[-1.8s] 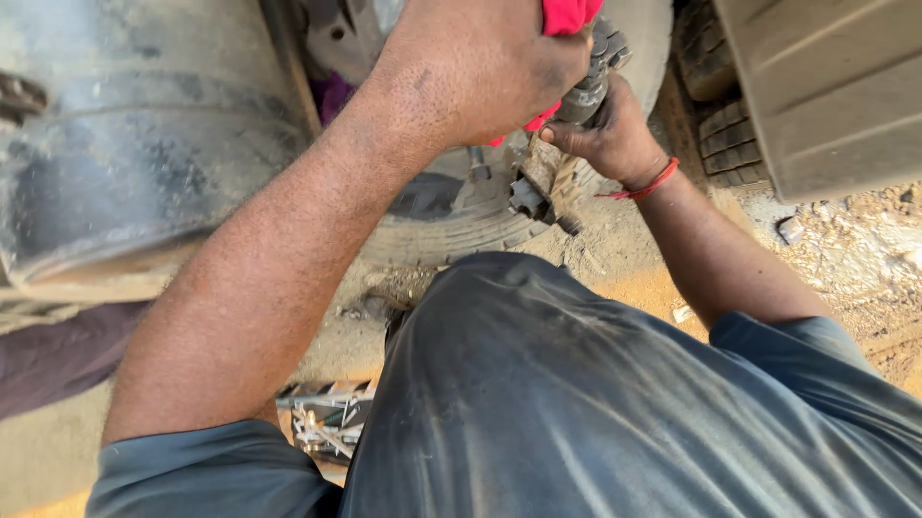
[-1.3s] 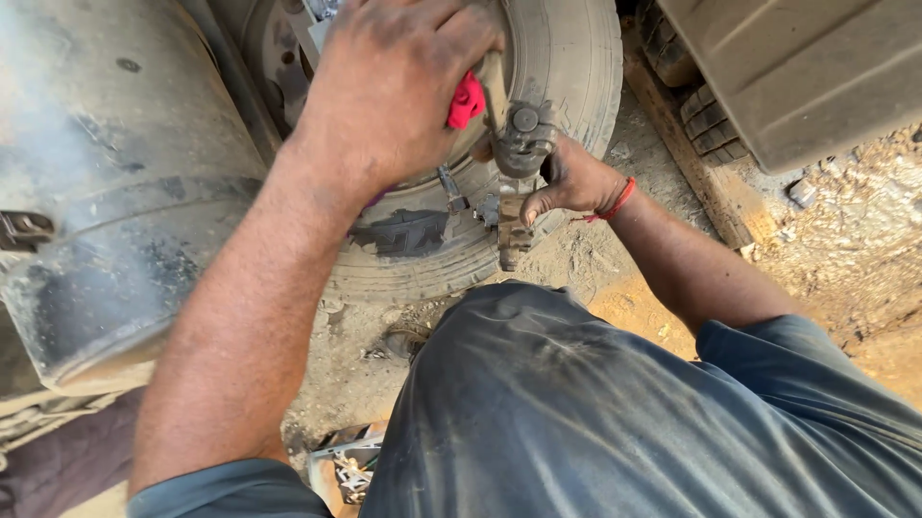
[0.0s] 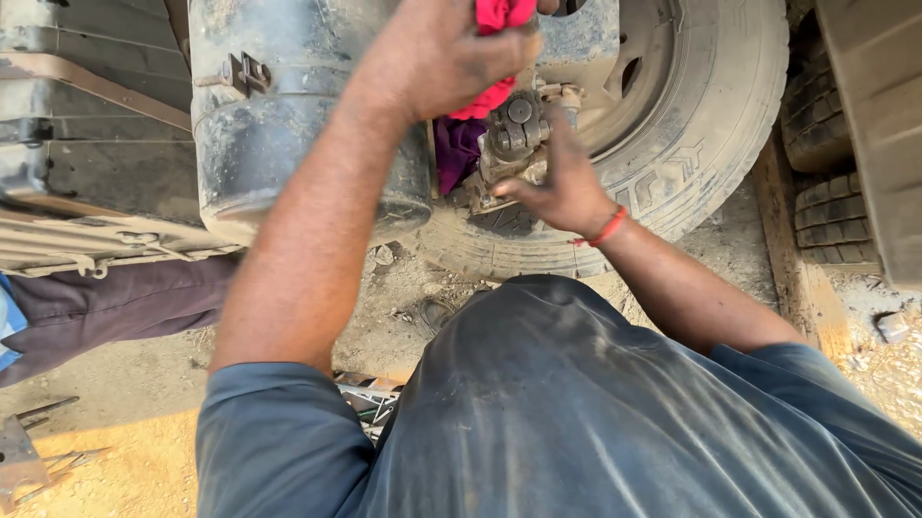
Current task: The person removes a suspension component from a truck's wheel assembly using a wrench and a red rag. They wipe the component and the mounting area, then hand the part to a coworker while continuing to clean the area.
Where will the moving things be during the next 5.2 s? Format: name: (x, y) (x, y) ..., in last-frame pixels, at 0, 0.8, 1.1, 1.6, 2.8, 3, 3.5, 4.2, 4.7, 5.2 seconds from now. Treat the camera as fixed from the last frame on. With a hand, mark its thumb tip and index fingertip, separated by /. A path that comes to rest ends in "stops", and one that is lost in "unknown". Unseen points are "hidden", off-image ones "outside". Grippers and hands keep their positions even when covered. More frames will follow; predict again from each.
red rag: (497, 29) (533, 13) (549, 39) (390, 329) (461, 432) (461, 413) (466, 408) (427, 401) (445, 411) (443, 406)
long cast metal housing assembly: (504, 155) (497, 160) (541, 149) (488, 137) (502, 82) (505, 92) (473, 65) (490, 53) (495, 50) (492, 59)
bent metal lever arm: (516, 101) (490, 102) hidden hidden outside outside hidden hidden outside outside
left hand: (534, 51)/(533, 7) (567, 31)/(551, 15) (595, 87)/(579, 5) (410, 335)/(391, 320) (454, 408)/(444, 411) (451, 388)/(442, 389) (462, 384)/(449, 387) (421, 373)/(411, 372) (438, 379)/(427, 381) (438, 376)/(427, 376)
right hand: (496, 184)/(530, 105) (567, 94)/(556, 107) (516, 215)/(507, 138) (475, 147)/(486, 92) (499, 53)/(527, 11) (502, 56)/(538, 9) outside outside outside outside

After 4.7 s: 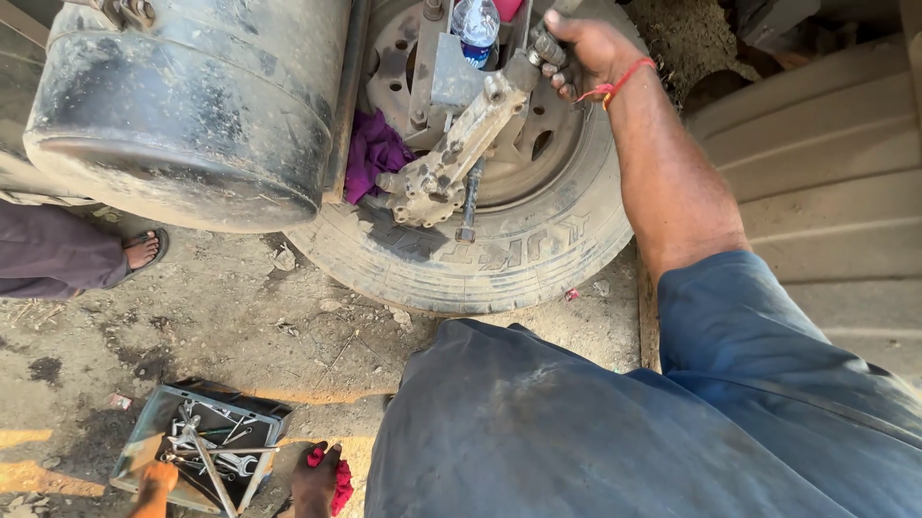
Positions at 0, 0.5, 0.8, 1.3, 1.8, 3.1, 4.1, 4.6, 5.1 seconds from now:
red rag: (339, 481) (337, 474) (344, 467) (345, 472) (342, 476) (306, 487) outside outside (278, 514)
long cast metal housing assembly: (468, 141) (465, 148) (465, 140) (464, 141) (456, 115) (462, 134) stops
bent metal lever arm: (565, 11) (563, 9) (560, 3) outside outside outside outside hidden hidden
left hand: (338, 442)/(323, 443) (339, 439)/(324, 437) (343, 434)/(330, 432) (344, 434)/(329, 435) (333, 440)/(317, 445) (302, 460)/(288, 461) outside (72, 474)/(71, 484) (232, 415)/(230, 420)
right hand: (551, 19)/(543, 52) (552, 40)/(548, 45) (560, 31)/(551, 45) (511, 21)/(532, 23) outside/(519, 11) (507, 98)/(522, 80) (457, 128)/(479, 111) (163, 426)/(126, 417) (284, 394)/(259, 391)

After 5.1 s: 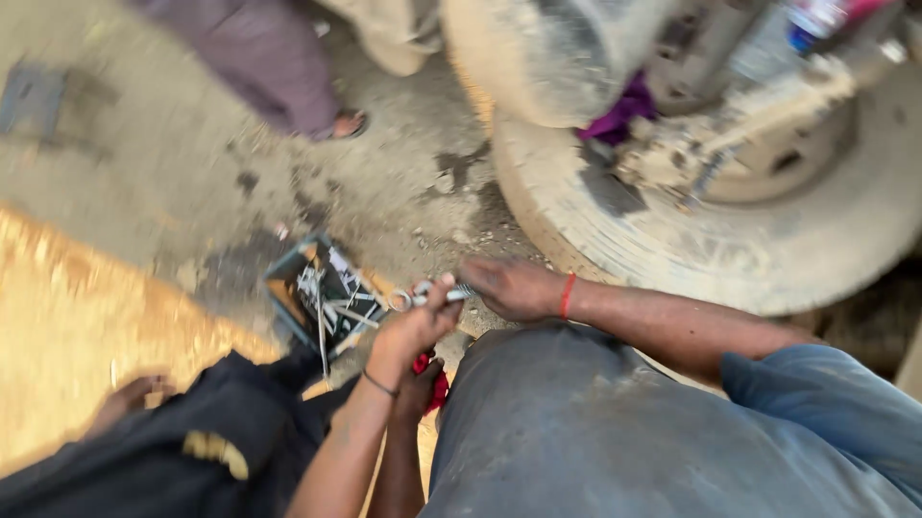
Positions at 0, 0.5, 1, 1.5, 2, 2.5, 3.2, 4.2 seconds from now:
red rag: (435, 386) (461, 319) (610, 245) outside (915, 51) stops
long cast metal housing assembly: (742, 122) (742, 122) (742, 122) (725, 115) (706, 112) (724, 110) (724, 104) (706, 117)
long ring wrench: (439, 295) (720, 256) (759, 241) outside outside outside outside (868, 119)
small open-end wrench: (449, 291) (727, 263) (728, 196) stops
left hand: (428, 286)/(425, 290) (474, 297)/(470, 283) (627, 238)/(636, 217) outside (919, 62)/outside outside outside outside
right hand: (485, 292)/(469, 279) (700, 275)/(691, 273) (732, 240)/(723, 241) (906, 154)/(903, 149) outside (894, 144)/outside (884, 169)/(892, 140) (768, 154)/(797, 142)

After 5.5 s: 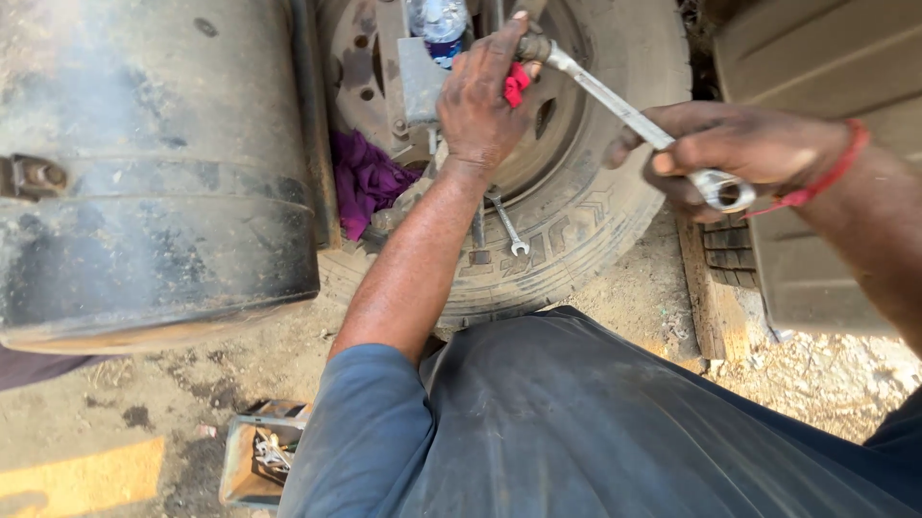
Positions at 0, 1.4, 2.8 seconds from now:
bent metal lever arm: (527, 11) outside outside
long ring wrench: (634, 118) (524, 219) (524, 219)
left hand: (541, 77)/(521, 17) (540, 59)/(504, 48) (530, 64)/(519, 9)
right hand: (660, 164)/(614, 167) outside (557, 45)/(554, 18)

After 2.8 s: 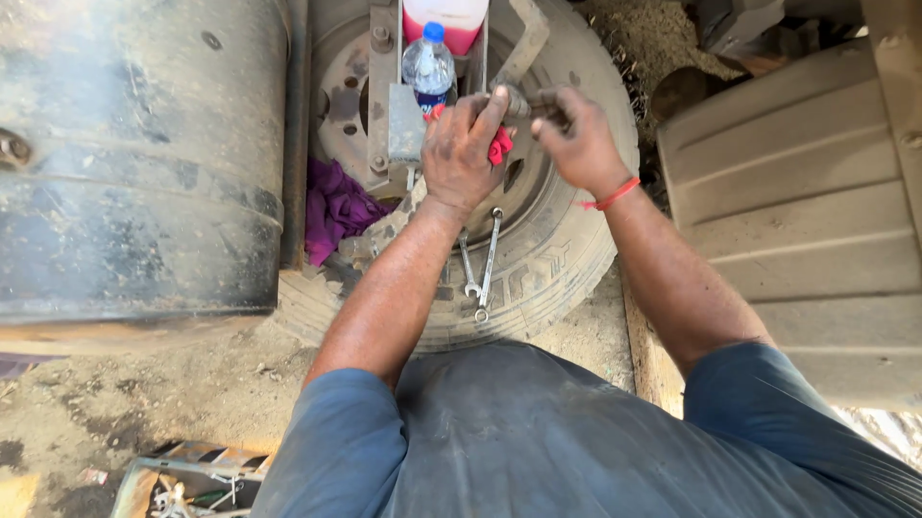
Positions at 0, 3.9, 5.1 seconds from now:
red rag: (498, 145) (476, 136) (485, 150)
long cast metal housing assembly: (425, 194) (443, 207) (427, 206)
bent metal lever arm: (526, 48) (509, 68) (524, 57)
long ring wrench: (488, 265) (563, 75) (600, 196)
left hand: (505, 130)/(500, 84) (496, 97)/(492, 112) (496, 156)/(483, 100)
right hand: (530, 118)/(530, 95) (588, 20)/(580, 36) (537, 156)/(543, 143)

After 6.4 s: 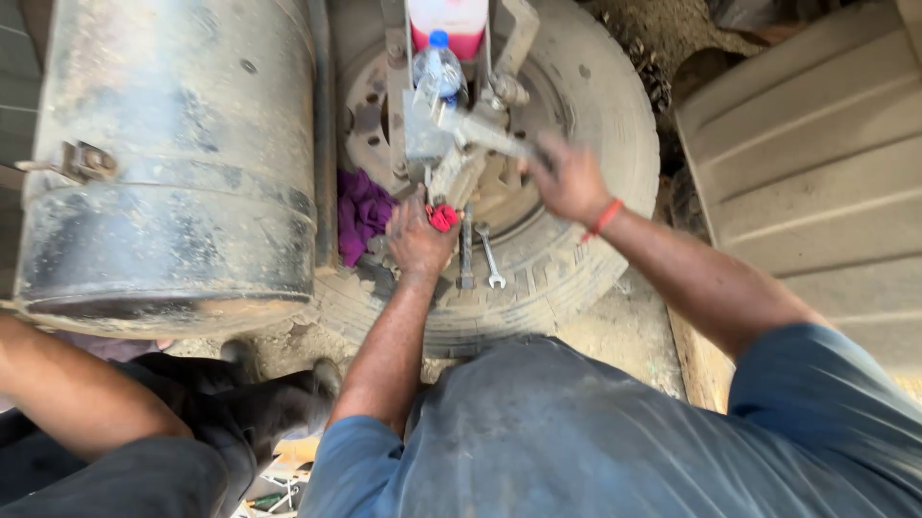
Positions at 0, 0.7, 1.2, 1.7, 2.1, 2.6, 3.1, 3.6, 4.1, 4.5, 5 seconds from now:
bent metal lever arm: (516, 43) (510, 57) (508, 38) (513, 38) (505, 37) (515, 39) (521, 41) outside (561, 84) (561, 84) (528, 124)
long ring wrench: (507, 144) (519, 129) (546, 104) (488, 203) (519, 136) (492, 213) (504, 209) (578, 44) (600, 198) (568, 233) (520, 227)
right hand: (523, 168)/(539, 164) (533, 130)/(538, 132) (569, 134)/(565, 118) (513, 207)/(521, 198) (541, 166)/(547, 155) (522, 207)/(527, 201) (541, 196)/(538, 194) (561, 91)/(567, 93) (605, 216)/(609, 232) (568, 254)/(567, 259) (550, 119)/(549, 112)

